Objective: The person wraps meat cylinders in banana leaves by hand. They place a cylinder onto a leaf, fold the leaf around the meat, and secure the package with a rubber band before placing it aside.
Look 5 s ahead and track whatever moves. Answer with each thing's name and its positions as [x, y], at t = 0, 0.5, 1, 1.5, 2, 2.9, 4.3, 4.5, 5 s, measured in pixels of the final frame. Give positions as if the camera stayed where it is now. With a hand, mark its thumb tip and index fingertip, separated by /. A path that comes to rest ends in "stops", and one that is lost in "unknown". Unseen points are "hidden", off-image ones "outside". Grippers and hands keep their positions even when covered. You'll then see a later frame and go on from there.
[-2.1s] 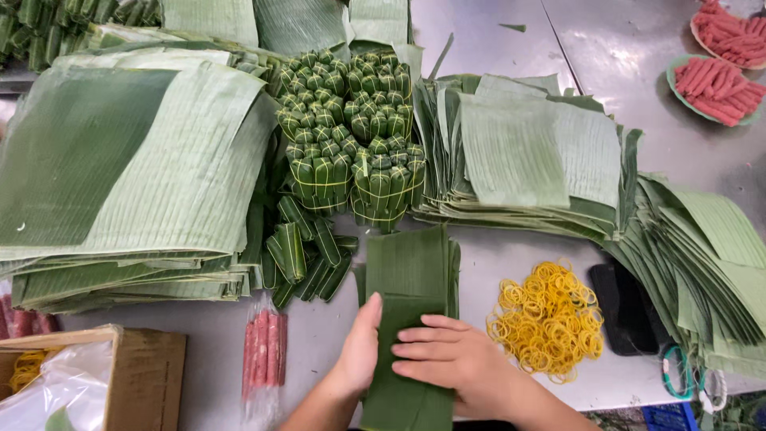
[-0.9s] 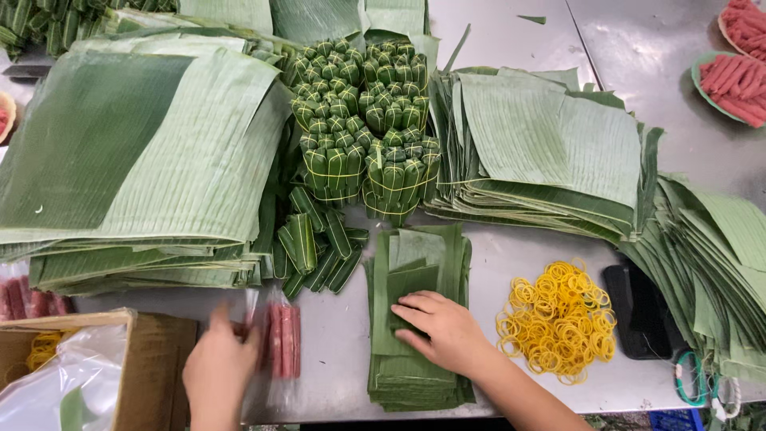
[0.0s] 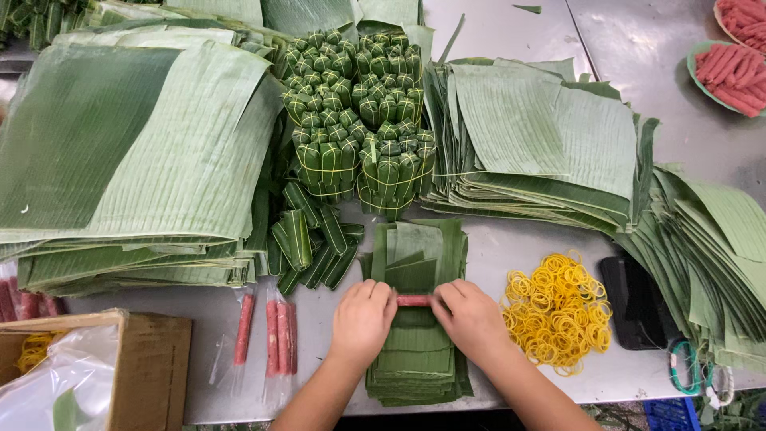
banana leaf wrapper: [413, 316] [413, 287] [412, 287] [418, 294] [414, 298] [409, 261] [442, 302] [430, 305] [425, 308]
left hand: [395, 299]/[387, 297] [407, 288]/[406, 277] [404, 313]/[401, 293] [407, 304]/[404, 295] [408, 313]/[408, 293] [407, 276]/[400, 250] [431, 350]/[420, 250] [431, 356]/[418, 253] [425, 333]/[428, 265]
right hand: [431, 306]/[438, 301] [422, 299]/[422, 285] [422, 300]/[417, 282] [424, 307]/[424, 294] [422, 312]/[423, 295] [423, 278]/[419, 255] [455, 341]/[439, 277] [440, 344]/[424, 280] [430, 319]/[408, 292]

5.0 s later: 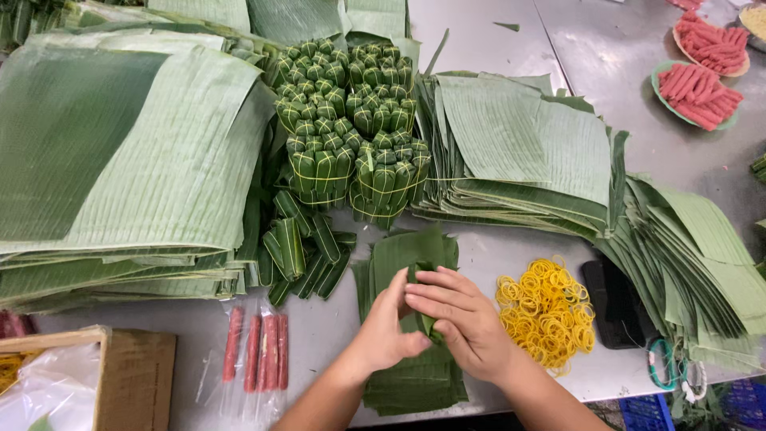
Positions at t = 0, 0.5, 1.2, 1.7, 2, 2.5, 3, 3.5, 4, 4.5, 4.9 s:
banana leaf wrapper: [429, 314] [450, 318] [454, 349] [460, 354] [461, 345] [458, 340] [450, 319] [449, 313] [449, 313] [434, 297] [403, 269]
left hand: [430, 338]/[427, 271] [436, 323]/[451, 296] [445, 381]/[464, 299] [453, 383]/[464, 303] [462, 375]/[464, 298] [449, 388]/[456, 297] [450, 364]/[442, 275] [453, 356]/[448, 276] [449, 352]/[437, 264] [428, 339]/[436, 259] [400, 284]/[414, 258]
right hand: [436, 324]/[414, 298] [440, 330]/[429, 317] [461, 323]/[449, 312] [463, 329]/[459, 324] [475, 316]/[456, 299] [656, 279]/[645, 266] [533, 300]/[539, 294] [518, 305]/[518, 299] [467, 302]/[457, 303] [440, 347]/[447, 345] [436, 361]/[436, 339]

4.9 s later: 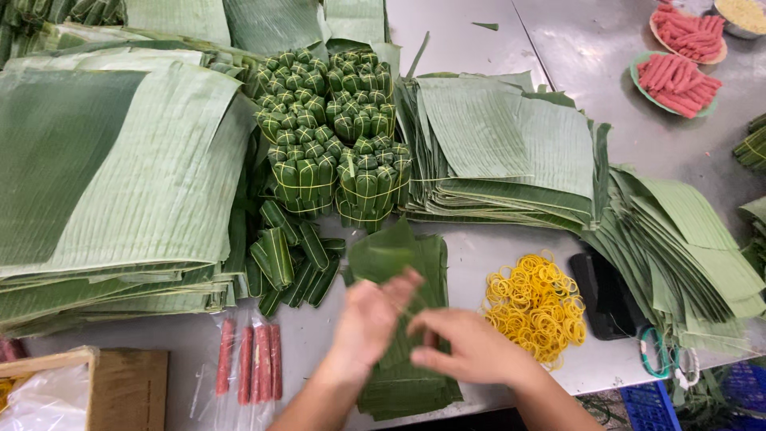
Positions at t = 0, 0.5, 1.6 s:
banana leaf wrapper: [389, 273] [418, 311] hidden
left hand: [386, 288]/[400, 262] [434, 349]/[395, 274] [338, 333]/[320, 266]
right hand: [423, 363]/[423, 341] [439, 336]/[418, 308] [408, 324]/[396, 325]

